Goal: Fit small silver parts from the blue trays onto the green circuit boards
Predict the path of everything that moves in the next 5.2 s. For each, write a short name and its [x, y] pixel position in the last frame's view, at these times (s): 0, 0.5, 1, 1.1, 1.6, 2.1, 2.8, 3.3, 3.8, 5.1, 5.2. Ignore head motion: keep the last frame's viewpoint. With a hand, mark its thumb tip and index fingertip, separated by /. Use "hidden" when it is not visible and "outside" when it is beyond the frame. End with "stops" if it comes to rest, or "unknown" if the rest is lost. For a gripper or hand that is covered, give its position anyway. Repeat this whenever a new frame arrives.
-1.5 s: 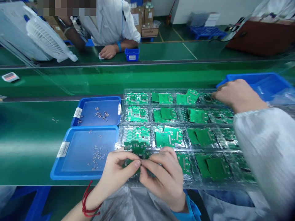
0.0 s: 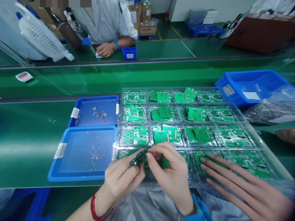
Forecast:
green circuit board: [139, 157] [139, 162] [140, 162] [140, 162] [139, 162] [139, 158] [142, 163] [141, 161] [142, 158] [145, 163] [145, 162]
left hand: [139, 161]/[138, 174] [140, 167]/[141, 170] [140, 169]/[143, 167] [140, 171]/[143, 167] [141, 169]/[143, 167] [141, 162]/[134, 183] [142, 169]/[142, 174] [142, 167]/[139, 178] [142, 165]/[141, 174] [95, 135]/[97, 135] [90, 133]/[93, 132]
right hand: [150, 151]/[149, 154] [151, 151]/[148, 153] [150, 149]/[146, 153] [150, 149]/[146, 153] [150, 149]/[145, 151] [152, 151]/[148, 153] [149, 153]/[148, 153] [148, 153]/[146, 153] [149, 152]/[148, 149] [153, 158]/[157, 168] [153, 158]/[157, 168]

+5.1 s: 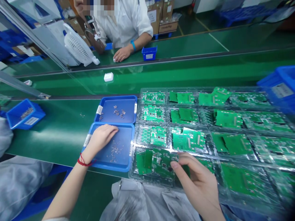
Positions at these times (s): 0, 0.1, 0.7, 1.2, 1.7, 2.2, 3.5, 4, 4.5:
green circuit board: [164, 163] [164, 163] [163, 163] [156, 160] [145, 152] [142, 150] [147, 158] [148, 167] [152, 169]
left hand: [116, 130]/[117, 131] [112, 129]/[114, 128] [114, 131]/[114, 133] [123, 147]/[122, 151] [137, 156]/[139, 159] [139, 160]/[142, 158] [139, 166]/[142, 166] [137, 181]/[140, 185] [144, 184]/[151, 183]
right hand: [173, 160]/[178, 172] [173, 160]/[178, 172] [172, 160]/[177, 170] [163, 155]/[168, 167] [149, 161]/[152, 159] [150, 162]/[147, 166] [159, 157]/[158, 165] [160, 159]/[155, 164] [163, 161]/[157, 165]

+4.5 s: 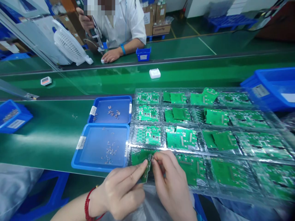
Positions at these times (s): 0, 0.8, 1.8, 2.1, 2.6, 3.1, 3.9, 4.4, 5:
green circuit board: [147, 168] [128, 139] [143, 134] stops
green circuit board: hidden [147, 162] [151, 162] [149, 150] [162, 151] [163, 149] [165, 149] [166, 148] [163, 150]
left hand: [139, 184]/[146, 183] [127, 143]/[121, 133] [149, 170]/[151, 157] [135, 147]/[139, 151] [123, 137]/[125, 134] [118, 118]/[117, 118] [113, 109]/[115, 108] [111, 123]/[111, 124] [118, 132]/[111, 133]
right hand: [157, 160]/[152, 164] [159, 162]/[157, 158] [170, 157]/[168, 159] [173, 158]/[171, 155] [169, 156]/[170, 164] [171, 155]/[172, 163] [171, 155]/[173, 161] [172, 154]/[174, 161] [170, 155]/[171, 162]

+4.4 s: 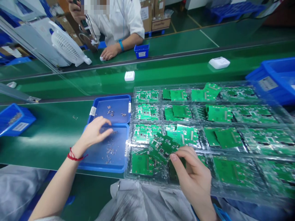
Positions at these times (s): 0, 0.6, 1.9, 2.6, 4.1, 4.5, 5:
green circuit board: [164, 148] [161, 150] [138, 167] [139, 168] [128, 168] [128, 166] [137, 176]
left hand: [110, 123]/[110, 123] [118, 132]/[111, 133] [138, 157]/[151, 149] [137, 156]/[144, 140] [145, 169]/[144, 160] [146, 166]/[146, 157] [145, 170]/[153, 168]
right hand: [172, 153]/[174, 161] [169, 154]/[171, 161] [159, 164]/[150, 166] [151, 168]/[148, 171] [153, 171]/[147, 173] [152, 170]/[147, 169] [160, 166]/[154, 170]

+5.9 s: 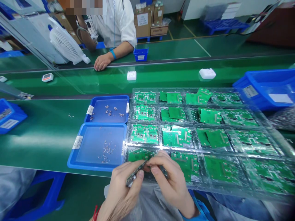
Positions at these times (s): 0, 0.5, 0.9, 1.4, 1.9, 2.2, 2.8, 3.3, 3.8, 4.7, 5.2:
green circuit board: [137, 172] [139, 175] [143, 177] [142, 181] [139, 183] [143, 186] [147, 173] [145, 173] [143, 171] [145, 170] [145, 169]
small silver metal part: [150, 166] [150, 165] [151, 166] [148, 169] [148, 176] [152, 188] [157, 176] [155, 175] [152, 172] stops
left hand: [143, 167]/[149, 163] [143, 171]/[150, 164] [142, 174]/[150, 161] [140, 176]/[145, 163] [141, 181]/[149, 171] [142, 201]/[145, 179] [113, 146]/[115, 145] [112, 148]/[113, 148] [113, 146]/[114, 146] [108, 148]/[109, 149] [113, 146]/[114, 147]
right hand: [153, 164]/[148, 169] [151, 165]/[151, 169] [152, 165]/[150, 170] [151, 167]/[145, 169] [148, 178]/[144, 170] [150, 181]/[150, 184] [156, 170]/[156, 174] [155, 168]/[155, 173] [153, 167]/[153, 172] [155, 167]/[154, 171] [154, 166]/[154, 169]

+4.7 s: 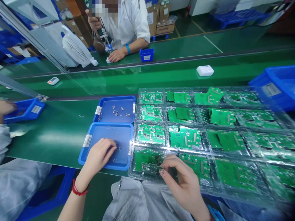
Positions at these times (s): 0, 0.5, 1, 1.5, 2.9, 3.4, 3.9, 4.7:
green circuit board: [153, 170] [153, 169] [152, 166] [152, 161] [148, 162] [154, 167] [152, 168] [142, 149]
left hand: [115, 147]/[116, 149] [120, 145]/[121, 146] [124, 146]/[127, 154] [146, 159]/[152, 163] [148, 167]/[143, 150] [148, 172]/[152, 164] unknown
right hand: [162, 168]/[162, 171] [162, 167]/[162, 170] [160, 168]/[161, 161] [161, 168]/[158, 169] [161, 159]/[160, 164] [163, 159]/[160, 164] [161, 165]/[155, 165] [172, 173]/[167, 172]

